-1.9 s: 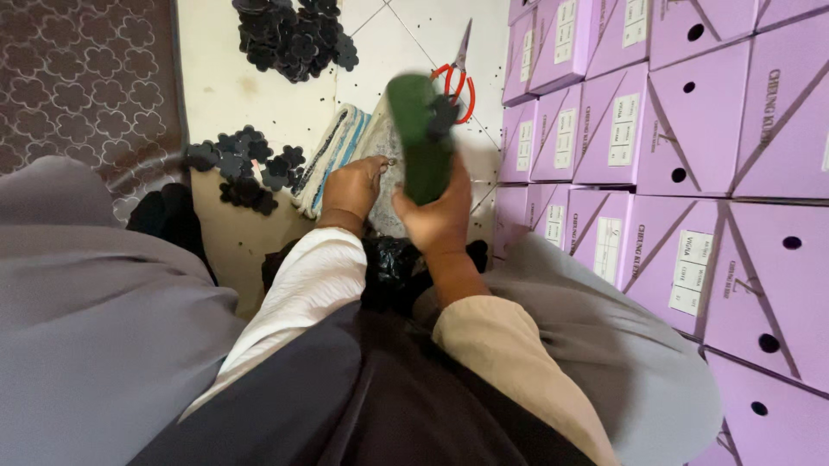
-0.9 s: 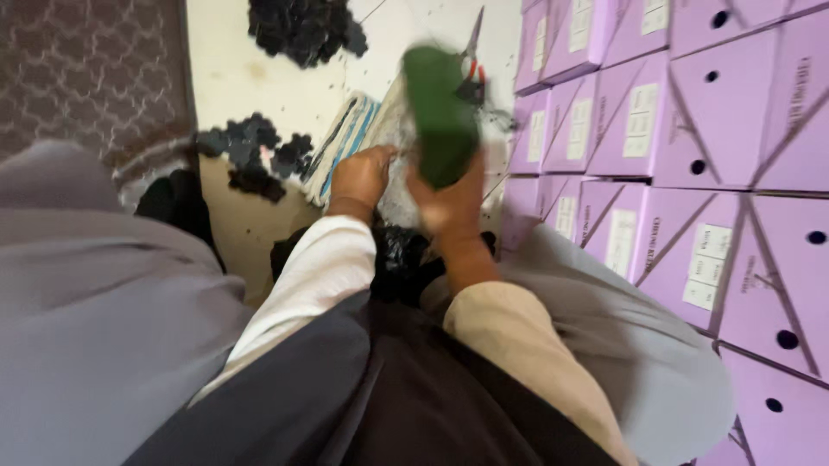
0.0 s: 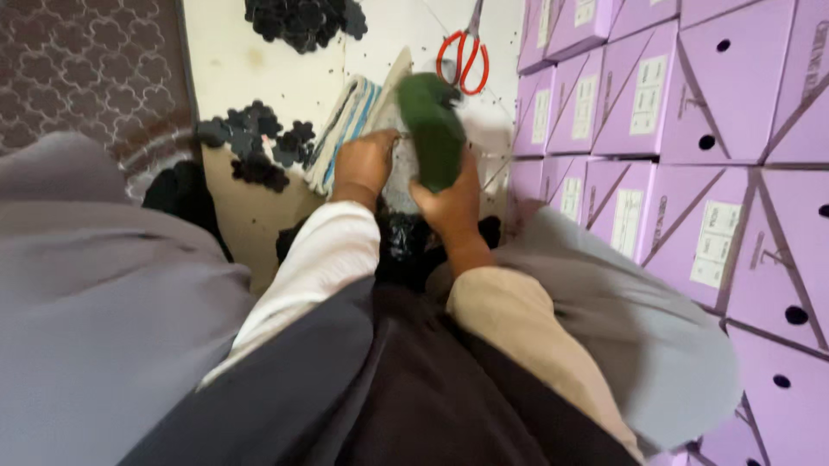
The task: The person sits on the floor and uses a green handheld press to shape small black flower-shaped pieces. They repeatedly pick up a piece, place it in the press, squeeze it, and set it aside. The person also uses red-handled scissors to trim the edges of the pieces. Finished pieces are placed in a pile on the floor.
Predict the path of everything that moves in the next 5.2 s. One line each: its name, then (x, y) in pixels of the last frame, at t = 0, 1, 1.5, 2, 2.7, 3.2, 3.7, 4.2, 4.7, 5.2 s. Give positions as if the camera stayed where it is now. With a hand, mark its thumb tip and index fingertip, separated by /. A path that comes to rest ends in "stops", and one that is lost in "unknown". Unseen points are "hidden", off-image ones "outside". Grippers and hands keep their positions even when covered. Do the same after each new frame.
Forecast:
green plastic shoe last: (431, 127) (493, 172) stops
thin metal hole punch: (400, 135) (402, 145) (404, 123) (407, 120) (407, 106) (420, 131) (414, 138) stops
black flower-shaped piece: hidden (387, 141) (389, 112) (395, 106) (372, 70) (326, 51) hidden hidden hidden hidden
black flower-shaped piece: hidden hidden hidden hidden hidden hidden hidden (209, 128) (260, 91) (317, 91)
left hand: (385, 139)/(398, 134) (382, 152)/(370, 125) (388, 114)/(382, 104) (391, 109)/(387, 105) (372, 74)/(360, 57) (326, 46)/(320, 44) (244, 128)/(219, 116) (218, 129)/(201, 124) (254, 87)/(251, 89) (315, 93)/(301, 89)
right hand: (412, 177)/(450, 137) (400, 149)/(402, 137) (410, 130)/(411, 121) (414, 131)/(422, 131) (419, 114)/(410, 134) (427, 136)/(417, 154) (411, 153)/(408, 156) stops

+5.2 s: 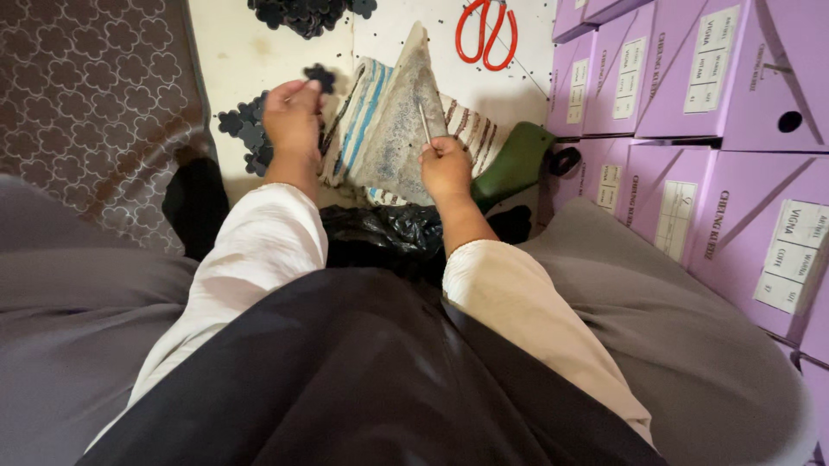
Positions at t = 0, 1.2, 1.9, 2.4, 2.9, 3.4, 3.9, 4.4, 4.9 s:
thin metal hole punch: (426, 127) (425, 125) (427, 112) (428, 111) (422, 109) (422, 112) (423, 111) (425, 113) (411, 125)
black flower-shaped piece: (319, 78) (299, 91) (395, 110) (392, 117) (393, 120) stops
left hand: (315, 80)/(303, 77) (310, 95)/(296, 81) (394, 114)/(392, 105) (391, 124)/(364, 120) (386, 135)/(378, 117) (390, 126)/(379, 118) (393, 122)/(387, 118) (403, 126)/(397, 101) (394, 127)/(364, 92)
right hand: (424, 141)/(428, 139) (425, 144)/(430, 142) (433, 117)/(439, 109) (446, 107)/(445, 108) (432, 119)/(433, 111) (431, 121)/(432, 113) (433, 121)/(435, 114) (437, 125)/(438, 115) (425, 130)/(427, 125)

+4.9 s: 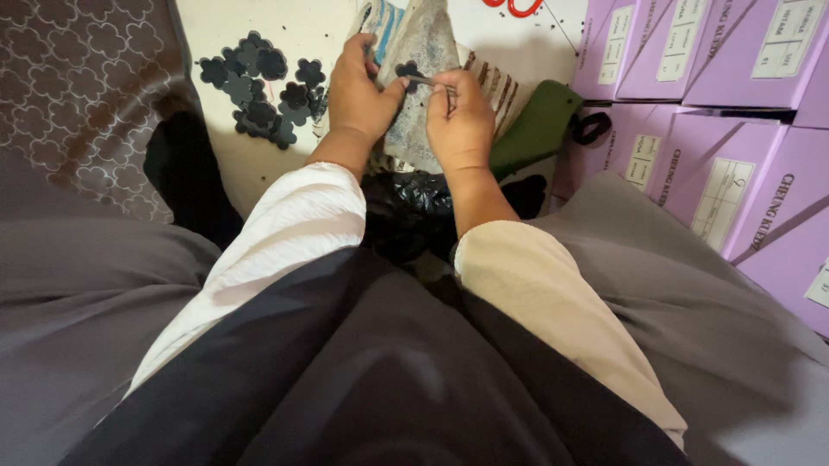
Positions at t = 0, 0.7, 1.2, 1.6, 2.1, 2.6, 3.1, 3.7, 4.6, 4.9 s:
green plastic shoe last: (536, 123) (536, 123) (536, 123) (536, 123) (538, 120) (538, 98) outside (481, 43) outside (449, 58)
thin metal hole punch: (424, 80) (423, 78) (420, 80) (428, 68) stops
left hand: (403, 81)/(369, 38) (385, 81)/(365, 43) (425, 83)/(426, 61) (411, 81)/(424, 62) (415, 73)/(419, 65) (412, 74)/(418, 65) (414, 67)/(417, 55) (405, 71)/(421, 57) stops
right hand: (439, 86)/(441, 81) (432, 84)/(435, 75) (422, 82)/(427, 76) (414, 90)/(446, 57) (498, 128)/(530, 155) (480, 115)/(531, 124) (427, 83)/(516, 35) (421, 114)/(451, 54) (426, 103)/(480, 53) (427, 135)/(473, 73)

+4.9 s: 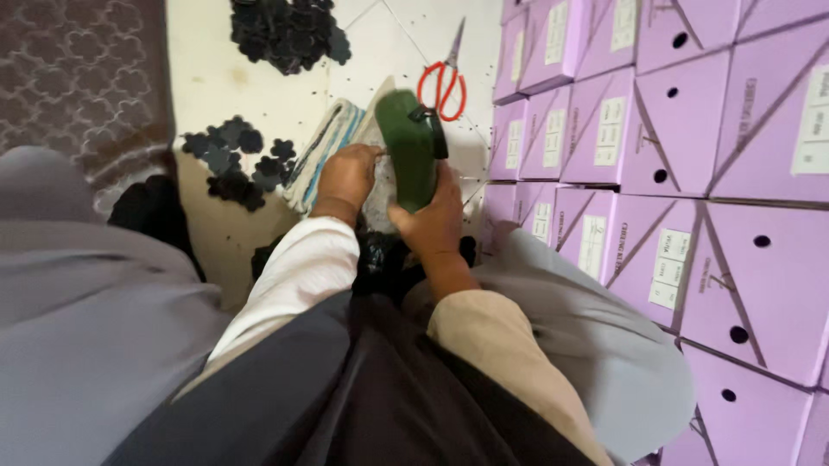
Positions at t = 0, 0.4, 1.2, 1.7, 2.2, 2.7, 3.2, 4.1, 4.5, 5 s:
green plastic shoe last: (411, 148) (409, 151) (397, 152) (460, 177) (466, 190) stops
thin metal hole punch: (382, 151) (379, 153) hidden hidden (383, 156) (390, 141) (384, 130) (384, 139) (381, 162) (380, 161)
black flower-shaped piece: hidden hidden hidden (370, 160) (371, 161) (377, 133) (373, 116) (331, 79) (327, 97) hidden
left hand: (372, 154)/(381, 149) (377, 156)/(383, 150) (370, 161)/(372, 163) (367, 172)/(351, 133) (365, 173)/(342, 136) (378, 144)/(369, 133) (371, 124)/(366, 118) (334, 88)/(319, 78) (325, 105)/(323, 104) (277, 107)/(273, 112)
right hand: (392, 199)/(425, 158) (396, 201)/(424, 158) (392, 197)/(417, 162) (424, 200)/(464, 197) (377, 159)/(380, 147) (397, 151)/(402, 146) (394, 149)/(396, 154) (389, 150)/(380, 171) (381, 175)/(383, 193) (381, 175)/(382, 193)

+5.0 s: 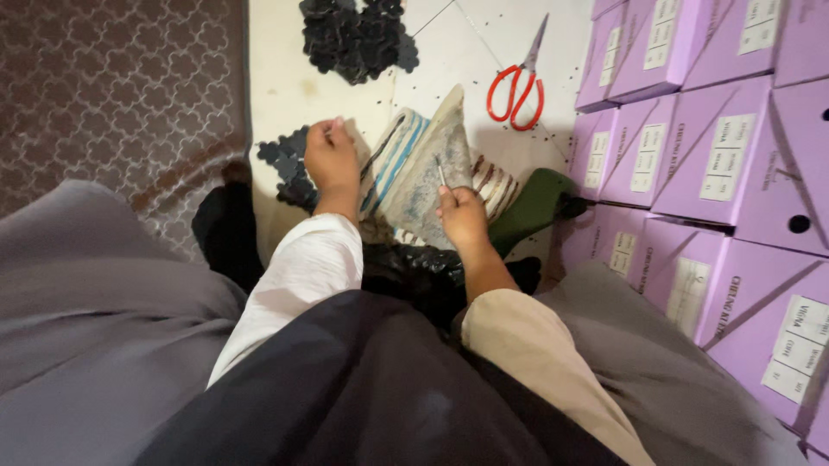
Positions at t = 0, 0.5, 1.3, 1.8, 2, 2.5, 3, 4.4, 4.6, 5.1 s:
thin metal hole punch: (440, 172) (442, 176) (454, 173) (453, 181) (471, 184) (439, 179) stops
black flower-shaped piece: hidden (265, 151) (401, 140) (428, 177) stops
left hand: (339, 118)/(336, 123) (273, 156)/(257, 139) (402, 141)/(397, 135) (417, 177)/(402, 157) (417, 178)/(393, 159) (423, 178)/(392, 161) (424, 178)/(392, 163) (428, 179)/(395, 163) (426, 180)/(396, 165) (427, 185)/(421, 162)
right hand: (441, 187)/(440, 206) (440, 197)/(441, 203) (467, 177)/(471, 181) (467, 175)/(478, 171) (467, 182)/(478, 177) (449, 184)/(458, 180) (449, 186)/(455, 181) (449, 188)/(453, 182) (447, 189)/(450, 182) (443, 179)/(445, 174)

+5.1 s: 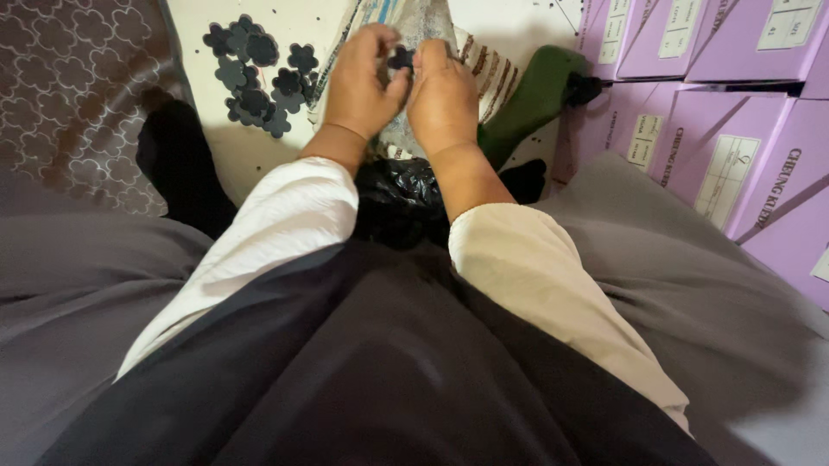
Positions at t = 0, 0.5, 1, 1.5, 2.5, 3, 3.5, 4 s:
green plastic shoe last: (539, 92) (539, 92) (545, 83) (538, 84) (434, 21) (427, 21) (435, 10) outside
thin metal hole punch: (416, 60) (419, 55) (422, 49) (419, 43) (416, 51) (414, 56) (419, 48) (422, 45)
left hand: (400, 72)/(388, 39) (408, 69)/(414, 44) (413, 59)/(414, 48) (413, 52)/(416, 42) (413, 51)/(417, 41) (410, 59)/(418, 53) stops
right hand: (418, 62)/(420, 54) (390, 70)/(422, 1) (512, 87)/(571, 113) (497, 99)/(529, 123) (425, 106)/(480, 30) (422, 107)/(470, 24) (421, 102)/(477, 24) (425, 76)/(499, 24)

